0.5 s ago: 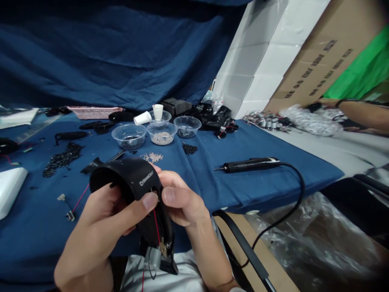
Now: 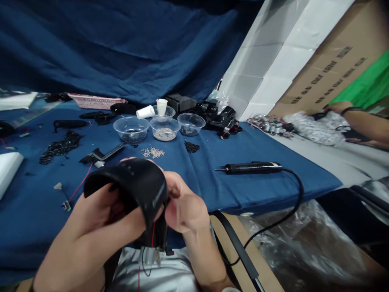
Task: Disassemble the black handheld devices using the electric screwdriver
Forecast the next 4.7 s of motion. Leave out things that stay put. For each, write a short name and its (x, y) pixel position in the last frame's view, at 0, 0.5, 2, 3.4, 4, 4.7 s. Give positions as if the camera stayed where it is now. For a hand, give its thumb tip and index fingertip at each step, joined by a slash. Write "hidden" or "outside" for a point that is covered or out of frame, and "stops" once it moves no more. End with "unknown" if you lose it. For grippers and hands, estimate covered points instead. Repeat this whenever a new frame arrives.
black plastic housing half-shell: (135, 188) (137, 181) (151, 161) (157, 157) (153, 154) (153, 158)
right hand: (159, 213)/(138, 195) (162, 175)/(137, 188) (159, 191)/(166, 179) (170, 160)/(166, 164) (169, 160)/(163, 163) (166, 166)/(164, 172)

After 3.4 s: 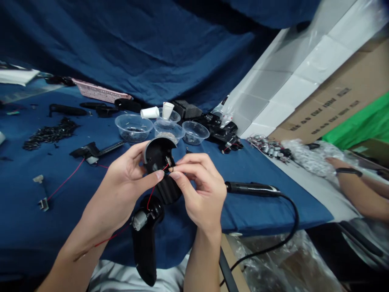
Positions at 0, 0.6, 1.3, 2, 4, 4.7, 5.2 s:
black plastic housing half-shell: (160, 164) (156, 160) (156, 164) (155, 165) (153, 157) (148, 161) (145, 158)
left hand: (174, 171)/(163, 147) (170, 168)/(159, 147) (166, 173)/(163, 149) (162, 174)/(162, 145) (168, 171)/(157, 162) (166, 171)/(159, 165) (162, 169)/(154, 166)
right hand: (174, 169)/(169, 173) (172, 169)/(166, 172) (168, 175)/(165, 182) (165, 175)/(162, 183) (175, 170)/(175, 174) (170, 172)/(170, 174) (167, 172)/(169, 173)

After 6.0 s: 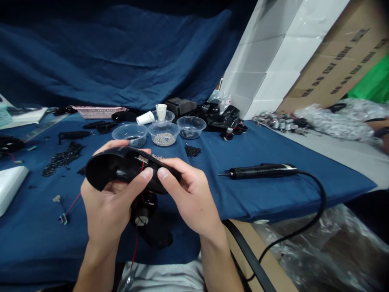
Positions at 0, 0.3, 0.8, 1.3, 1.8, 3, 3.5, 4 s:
black plastic housing half-shell: (122, 166) (115, 159) (120, 156) (132, 161) (134, 164) (141, 170) (159, 179) (154, 152)
left hand: (154, 167)/(128, 142) (142, 156)/(124, 150) (149, 166)/(127, 147) (146, 171)/(125, 135) (151, 176)/(131, 136) (155, 184)/(148, 145) (149, 186)/(155, 147) (156, 169)/(152, 145)
right hand: (155, 170)/(147, 167) (142, 212)/(132, 193) (148, 177)/(145, 190) (156, 172)/(151, 184) (154, 174)/(161, 193) (154, 178)/(163, 196) (155, 179)/(168, 198) (154, 169)/(153, 182)

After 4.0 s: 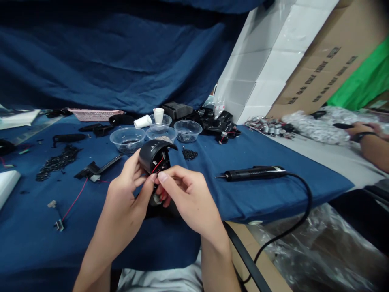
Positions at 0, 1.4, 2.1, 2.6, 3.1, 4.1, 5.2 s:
black plastic housing half-shell: (155, 157) (159, 167) (156, 166) (137, 167) (130, 166) (125, 171) (183, 206)
black housing half with motor: (160, 208) (160, 208) (160, 208) (154, 206) (171, 176) (157, 179) (201, 226)
left hand: (157, 173)/(153, 150) (149, 181)/(150, 152) (162, 188)/(146, 140) (146, 175)/(124, 153) (139, 164)/(128, 142) (134, 173)/(136, 154) (190, 225)/(184, 186)
right hand: (155, 173)/(154, 186) (153, 181)/(165, 175) (157, 179)/(156, 170) (162, 209)/(153, 180) (168, 172)/(166, 163) (149, 195)/(148, 180) (223, 171)/(176, 174)

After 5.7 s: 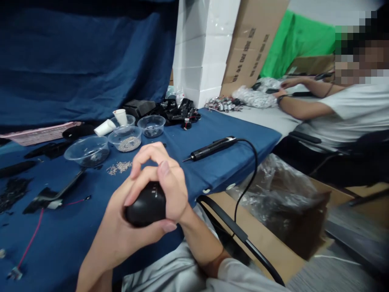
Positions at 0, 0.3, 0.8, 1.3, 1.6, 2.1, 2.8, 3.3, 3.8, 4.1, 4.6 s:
black plastic housing half-shell: (146, 204) (137, 208) (176, 218) (111, 257) (147, 201) (96, 204) (85, 206) (105, 198) (99, 201) (110, 196) (109, 197)
black corded electric screwdriver: (214, 148) (212, 149) (197, 172) (178, 198) (205, 146) (183, 149) (205, 149) (192, 150) (174, 154) (183, 155) (194, 158)
left hand: (178, 218)/(160, 184) (168, 209)/(147, 184) (211, 242)/(190, 191) (133, 222)/(142, 208) (155, 208)/(156, 186) (119, 193)/(109, 181) (105, 194)/(103, 190) (115, 187)/(120, 183) (101, 193)/(106, 192) (117, 186)/(117, 180) (121, 185)/(123, 179)
right hand: (155, 166)/(127, 209) (206, 139)/(207, 150) (203, 142)/(195, 162) (184, 237)/(167, 179) (184, 141)/(194, 136) (170, 145)/(179, 144) (183, 143)/(191, 141) (172, 145)/(180, 141) (155, 153)/(164, 149) (166, 153)/(169, 149) (183, 157)/(182, 153)

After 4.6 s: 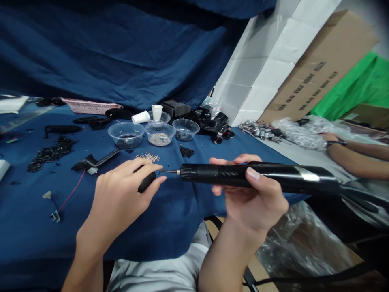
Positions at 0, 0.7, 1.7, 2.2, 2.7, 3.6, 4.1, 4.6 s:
black plastic housing half-shell: (146, 181) (146, 181) (169, 208) (186, 209) (181, 206) (150, 182) (122, 173) (128, 178)
black housing half with motor: hidden hidden (188, 224) (202, 227) (198, 228) (153, 207) (124, 206) hidden
black corded electric screwdriver: (257, 176) (263, 177) (319, 234) (324, 226) (320, 226) (284, 191) (202, 157) (226, 171)
left hand: (159, 174)/(160, 169) (162, 183)/(172, 182) (188, 204)/(183, 206) (197, 205)/(191, 206) (197, 198)/(191, 205) (164, 167)/(162, 174) (140, 160)/(139, 165) (147, 172)/(151, 172)
right hand: (241, 171)/(237, 166) (256, 168)/(245, 166) (383, 221)/(357, 227) (374, 203)/(350, 218) (365, 204)/(350, 220) (264, 171)/(264, 176) (185, 143)/(193, 150) (217, 149)/(220, 160)

